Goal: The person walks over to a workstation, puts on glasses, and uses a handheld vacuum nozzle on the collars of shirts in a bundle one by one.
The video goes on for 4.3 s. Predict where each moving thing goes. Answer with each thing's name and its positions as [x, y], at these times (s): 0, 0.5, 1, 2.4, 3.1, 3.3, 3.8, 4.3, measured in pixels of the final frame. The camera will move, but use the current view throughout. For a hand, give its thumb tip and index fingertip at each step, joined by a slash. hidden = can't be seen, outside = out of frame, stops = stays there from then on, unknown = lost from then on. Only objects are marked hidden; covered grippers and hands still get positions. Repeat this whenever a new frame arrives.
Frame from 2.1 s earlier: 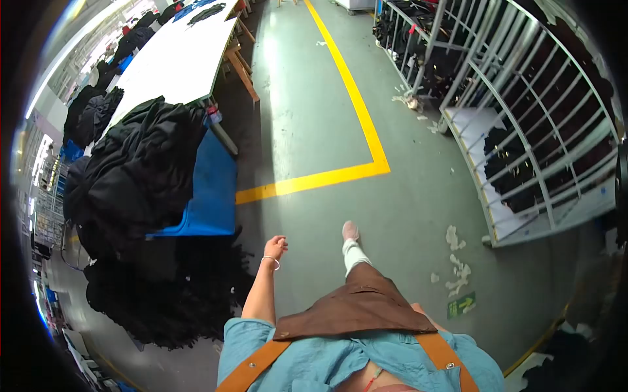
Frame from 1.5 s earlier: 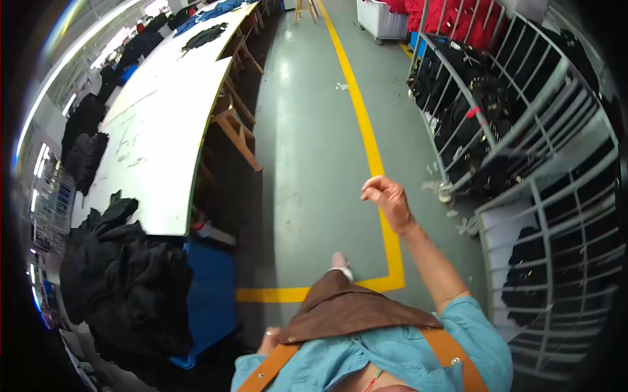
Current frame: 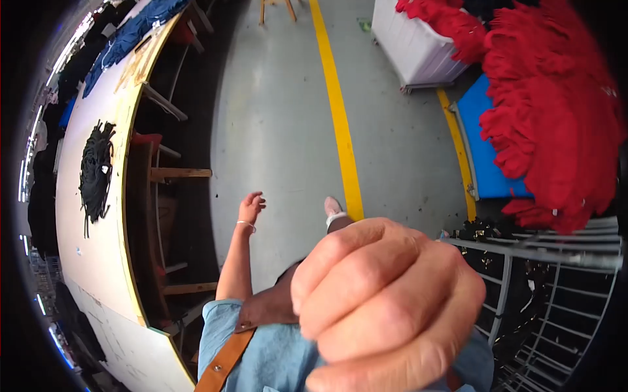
left hand: [258, 199]/[263, 196] [234, 178]/[237, 182] [220, 27]/[223, 29] [144, 11]/[138, 16] outside outside outside outside
right hand: [397, 385]/[345, 385] outside outside outside outside outside outside outside

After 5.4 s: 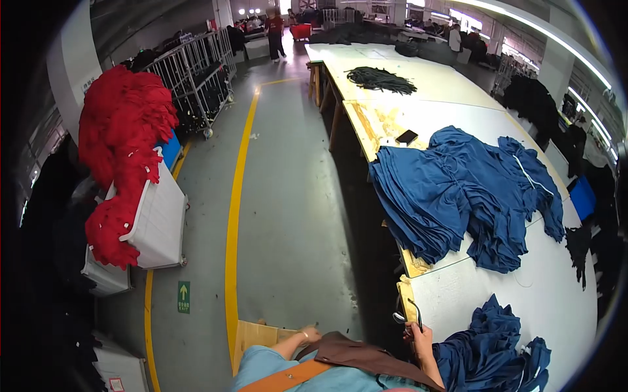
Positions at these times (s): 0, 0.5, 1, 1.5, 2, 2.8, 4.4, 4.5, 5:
black-framed glasses: [406, 317] [380, 336] [371, 339] [374, 339] [374, 338] [374, 337] [371, 335] stops
left hand: [320, 335]/[318, 334] [371, 327]/[379, 318] [367, 331]/[365, 337] [363, 326]/[359, 335] [364, 323]/[359, 333] [363, 321]/[360, 330] [358, 322]/[357, 328] stops
right hand: [414, 324]/[406, 326] [390, 341]/[383, 346] [383, 342]/[375, 344] [387, 339]/[381, 339] [388, 337]/[382, 337] [395, 331]/[386, 333] [392, 329]/[383, 333] unknown

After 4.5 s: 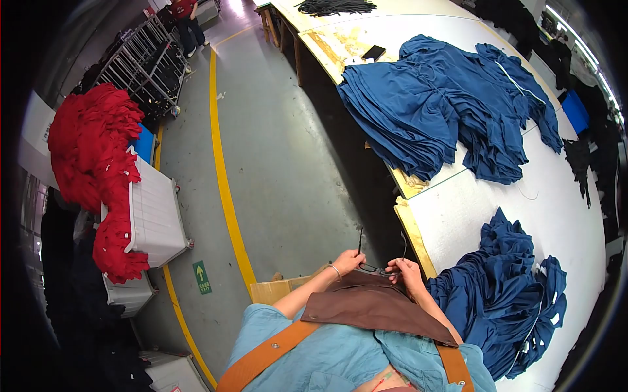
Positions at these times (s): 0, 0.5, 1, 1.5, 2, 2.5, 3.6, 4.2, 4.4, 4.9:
black-framed glasses: [379, 269] [377, 269] [392, 265] [414, 258] [492, 379] outside hidden hidden hidden hidden
navy blue shirt: hidden hidden hidden hidden [458, 325] [458, 325] [458, 325] [458, 325] [455, 331] [464, 336]

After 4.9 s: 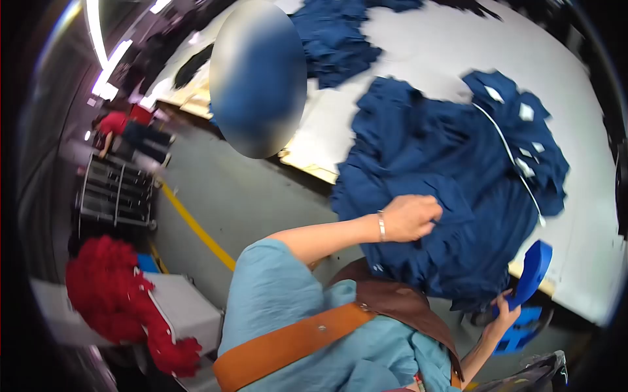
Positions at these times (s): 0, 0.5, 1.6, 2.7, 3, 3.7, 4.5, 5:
blue handheld vacuum nozzle: [531, 273] [502, 256] [473, 238] [483, 249] [483, 247] [497, 250] [461, 224] [489, 225]
navy blue shirt: [412, 211] [405, 207] [410, 218] [424, 215] [425, 215] [389, 131] stops
navy blue shirt: hidden hidden hidden hidden hidden [419, 229] [418, 227] [421, 216]
left hand: [428, 223]/[430, 218] [411, 220]/[411, 212] [437, 212]/[446, 207] [452, 197]/[453, 213] [449, 195]/[451, 209] [420, 196]/[420, 193] [421, 205]/[428, 195] [433, 185]/[432, 192]
right hand: [502, 298]/[507, 292] [484, 288]/[487, 279] [457, 278]/[459, 272] [456, 286]/[463, 280] [456, 285]/[462, 279] [469, 283]/[473, 279] [451, 264]/[453, 258] [464, 264]/[466, 259]

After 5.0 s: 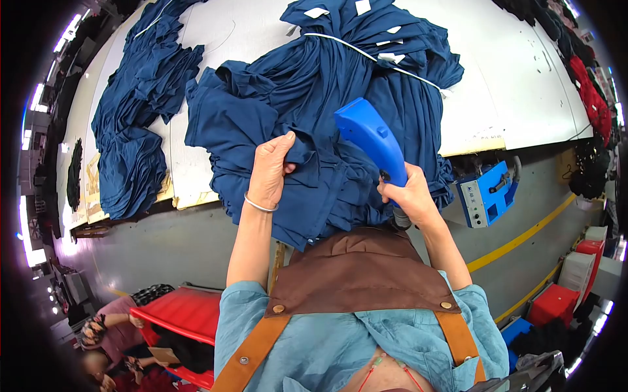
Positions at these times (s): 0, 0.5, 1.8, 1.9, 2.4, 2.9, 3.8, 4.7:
blue handheld vacuum nozzle: [374, 137] [342, 149] [380, 152] [364, 160] [367, 159] [381, 150] [357, 167] [386, 159]
navy blue shirt: [301, 176] [299, 172] [232, 104] [232, 104] [232, 104] [232, 104] [232, 104] hidden
navy blue shirt: hidden hidden [286, 166] [289, 168] [289, 171] [297, 170] [298, 180] [215, 132]
left hand: [293, 139]/[298, 145] [285, 125]/[298, 130] [321, 181]/[319, 175] [322, 180]/[320, 174] [320, 182]/[317, 178] [307, 166]/[307, 161] [309, 147]/[303, 167] [183, 146]/[179, 136]
right hand: [379, 189]/[380, 182] [367, 190]/[368, 184] [383, 200]/[384, 195] [383, 198]/[384, 194] [380, 200]/[380, 194] [385, 193]/[386, 188] [372, 214]/[374, 209] [384, 206]/[387, 201]

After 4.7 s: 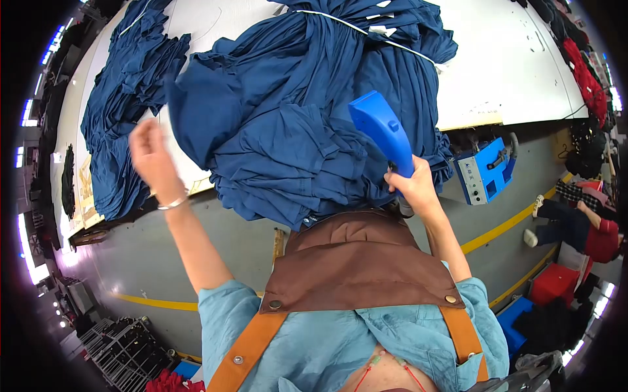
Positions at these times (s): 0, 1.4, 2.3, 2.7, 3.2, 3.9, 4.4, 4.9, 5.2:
blue handheld vacuum nozzle: [385, 130] [350, 148] [341, 143] [366, 131] [353, 146] [385, 126] [383, 134] [361, 140] [373, 133]
navy blue shirt: [280, 157] [277, 138] [284, 148] [285, 141] [296, 141] [215, 107] stops
navy blue shirt: hidden hidden hidden hidden hidden [286, 167] [273, 164] [282, 160] [277, 157]
left hand: [172, 129]/[167, 119] [285, 134]/[288, 128] [294, 139]/[298, 129] [293, 132]/[302, 135] [290, 121]/[307, 126] [278, 140]/[270, 124] [302, 175]/[303, 170] [302, 165]/[301, 158] [298, 157]/[299, 162]
right hand: [386, 179]/[388, 174] [370, 190]/[372, 185] [366, 189]/[366, 182] [372, 186]/[373, 179] [375, 190]/[375, 184] [385, 175]/[386, 169] [386, 179]/[388, 173] [374, 190]/[374, 187] [382, 183]/[382, 178]

